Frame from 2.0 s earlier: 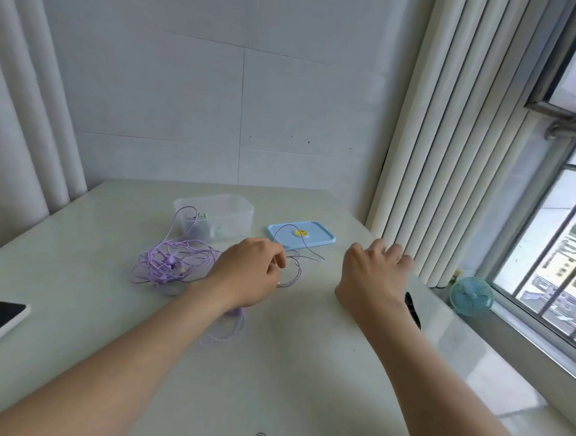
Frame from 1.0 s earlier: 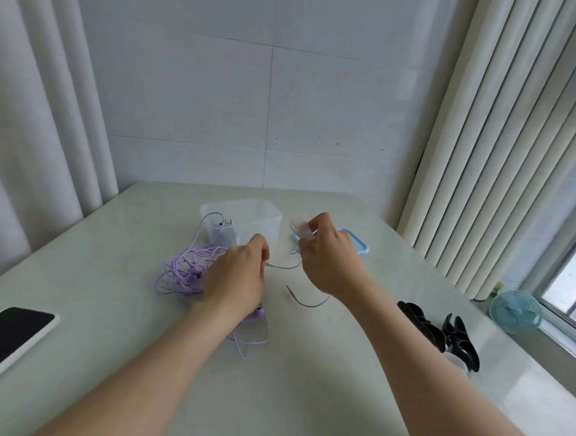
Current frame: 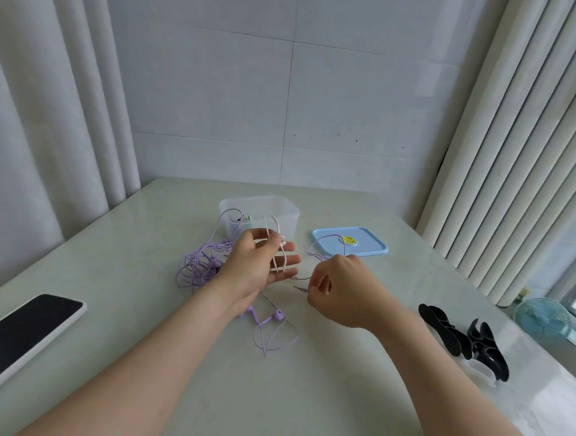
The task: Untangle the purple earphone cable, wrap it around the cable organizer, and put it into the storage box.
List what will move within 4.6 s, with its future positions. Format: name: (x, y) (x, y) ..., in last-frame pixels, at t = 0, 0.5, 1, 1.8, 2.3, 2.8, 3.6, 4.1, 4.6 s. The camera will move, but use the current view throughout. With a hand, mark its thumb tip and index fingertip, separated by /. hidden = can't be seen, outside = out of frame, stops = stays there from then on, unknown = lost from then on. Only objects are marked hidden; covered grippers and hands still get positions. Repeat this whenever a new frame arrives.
white cable organizer clip: (277, 243) (305, 241) (301, 247) (281, 231) (284, 238) (307, 259) (320, 251) (306, 244) (287, 241)
purple earphones: (306, 278) (278, 321) (278, 317) (282, 285) (281, 287) (306, 296) (310, 295) (308, 294) (298, 292)
left hand: (277, 234)/(278, 240) (310, 266)/(313, 250) (296, 241)/(309, 249) (274, 223)/(285, 230) (279, 229)/(290, 242) (302, 248)/(307, 258) (320, 247)/(325, 247) (306, 240)/(308, 240) (290, 236)/(283, 237)
right hand: (315, 289)/(313, 296) (308, 250)/(303, 252) (319, 245)/(312, 242) (297, 271)/(295, 283) (300, 285)/(301, 295) (339, 229)/(321, 235) (340, 234)/(336, 252) (323, 258)/(321, 272) (303, 271)/(303, 287)

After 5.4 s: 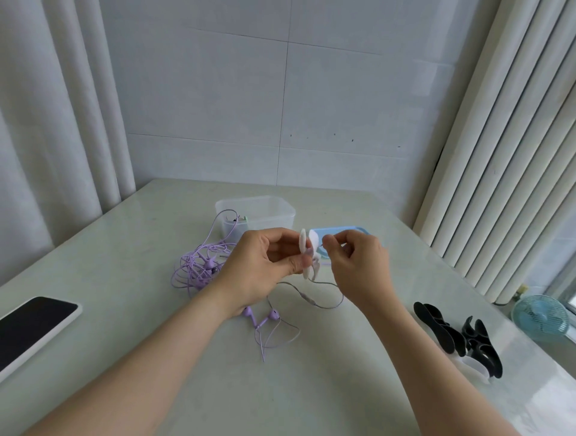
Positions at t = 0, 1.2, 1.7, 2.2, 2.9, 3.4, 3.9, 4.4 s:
white cable organizer clip: (310, 251) (309, 267) (282, 229) (280, 243) (303, 249) (312, 263) (290, 243) (287, 244)
purple earphones: (306, 298) (306, 304) (303, 310) (301, 309) (309, 310) (312, 307) (300, 295) (303, 306)
left hand: (309, 259)/(310, 247) (306, 272)/(311, 260) (279, 228)/(280, 223) (283, 241)/(284, 238) (306, 253)/(311, 247) (311, 268)/(316, 255) (291, 241)/(288, 237) (294, 240)/(286, 239)
right hand: (329, 237)/(330, 254) (345, 221)/(335, 232) (310, 263)/(303, 275) (303, 251)/(294, 268) (327, 230)/(315, 248) (333, 229)/(327, 242) (299, 272)/(307, 290) (297, 251)/(301, 274)

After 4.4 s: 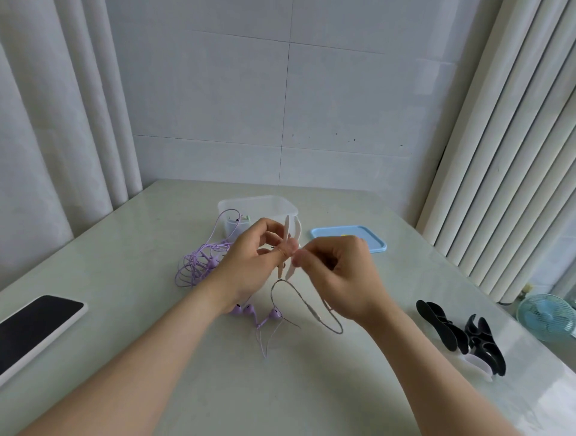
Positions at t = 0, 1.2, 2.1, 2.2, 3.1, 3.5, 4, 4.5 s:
white cable organizer clip: (290, 243) (293, 236) (311, 269) (314, 266) (295, 243) (310, 249) (291, 240) (312, 264)
purple earphones: (305, 304) (305, 288) (314, 280) (316, 281) (322, 313) (312, 254) (326, 324) (326, 294)
left hand: (296, 239)/(289, 238) (286, 232)/(293, 231) (311, 272)/(313, 258) (309, 273)/(317, 261) (295, 247)/(299, 245) (304, 248)/(313, 240) (294, 235)/(289, 232) (316, 265)/(319, 256)
right hand: (299, 250)/(303, 273) (310, 256)/(308, 269) (339, 218)/(333, 237) (345, 218)/(338, 237) (334, 222)/(326, 246) (339, 245)/(331, 260) (303, 259)/(297, 277) (335, 233)/(336, 249)

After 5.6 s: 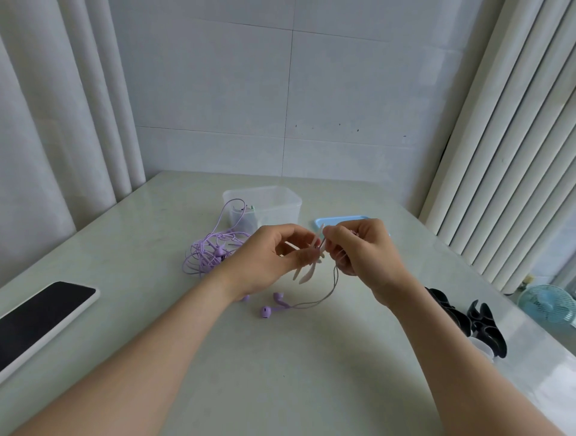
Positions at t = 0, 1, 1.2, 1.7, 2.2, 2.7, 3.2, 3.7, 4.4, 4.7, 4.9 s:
white cable organizer clip: (311, 263) (293, 212) (283, 206) (295, 232) (318, 240) (296, 232) (320, 265) (303, 226) (304, 257) (314, 267) (314, 264)
purple earphones: (333, 277) (294, 215) (284, 208) (306, 252) (318, 245) (298, 238) (322, 263) (305, 229) (314, 248) (317, 264) (314, 267)
left hand: (318, 250)/(321, 245) (283, 207)/(293, 207) (274, 203)/(287, 201) (296, 229)/(294, 225) (309, 240)/(317, 231) (294, 227)/(293, 224) (319, 253)/(327, 250) (293, 220)/(296, 220) (310, 240)/(316, 240) (319, 249)/(327, 252) (322, 257)/(323, 263)
right hand: (329, 234)/(335, 255) (328, 225)/(335, 243) (323, 230)/(318, 249) (311, 246)/(309, 261) (345, 223)/(339, 234) (306, 262)/(299, 277) (344, 212)/(341, 234) (315, 248)/(311, 271) (326, 228)/(324, 233) (328, 225)/(333, 235) (323, 228)/(331, 248)

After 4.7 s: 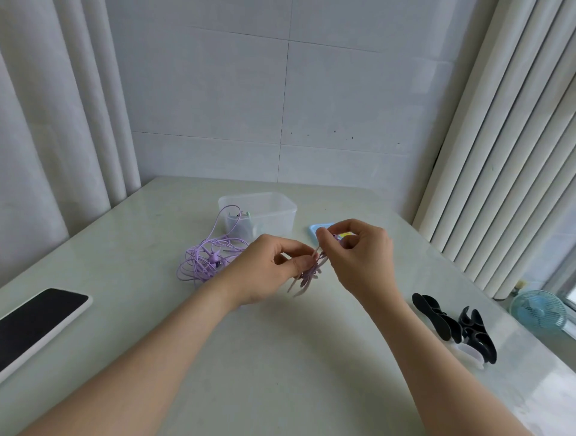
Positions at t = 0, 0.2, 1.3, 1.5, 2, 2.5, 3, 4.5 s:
white cable organizer clip: (309, 273) (309, 271) (296, 246) (302, 235) (289, 214) (267, 207) hidden hidden
purple earphones: (311, 271) (309, 273) (296, 253) (302, 233) (298, 213) (271, 209) hidden hidden
tangled bunch of purple earphones: (209, 259) (209, 259) (209, 259) (209, 259) (209, 259) (204, 221) (190, 220) (246, 235)
left hand: (313, 256)/(321, 259) (316, 264)/(317, 269) (293, 241)/(297, 235) (294, 234)/(302, 228) (235, 224)/(242, 220) (238, 228)/(241, 227) (208, 221)/(210, 202) (246, 206)/(245, 209)
right hand: (323, 232)/(327, 242) (317, 235)/(326, 255) (302, 235)/(302, 223) (304, 237)/(297, 219) (292, 217)/(284, 205) (269, 207)/(273, 195) (270, 210)/(266, 206) (327, 200)/(326, 213)

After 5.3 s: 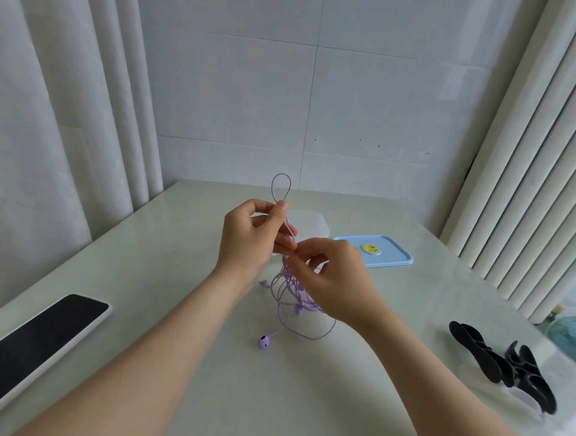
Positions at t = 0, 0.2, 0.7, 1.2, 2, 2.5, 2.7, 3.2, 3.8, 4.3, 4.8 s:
tangled bunch of purple earphones: (292, 288) (301, 286) (298, 273) (292, 265) (306, 273) (317, 276) (317, 279) (296, 273) (297, 291) (292, 295) (296, 278)
left hand: (282, 204)/(280, 218) (305, 218)/(300, 232) (287, 267)/(304, 251) (261, 257)/(288, 239) (312, 253)/(311, 262) (329, 284)/(313, 259) (304, 293)/(294, 284) (281, 220)/(273, 270) (304, 249)/(282, 264) (294, 259)/(282, 245) (288, 250)/(291, 261)
right hand: (295, 259)/(288, 263) (312, 238)/(306, 244) (384, 211)/(370, 210) (358, 247)/(360, 228) (332, 237)/(328, 240) (369, 212)/(351, 219) (387, 207)/(366, 213) (369, 246)/(377, 268) (328, 266)/(299, 243) (315, 264)/(314, 262) (329, 253)/(331, 247)

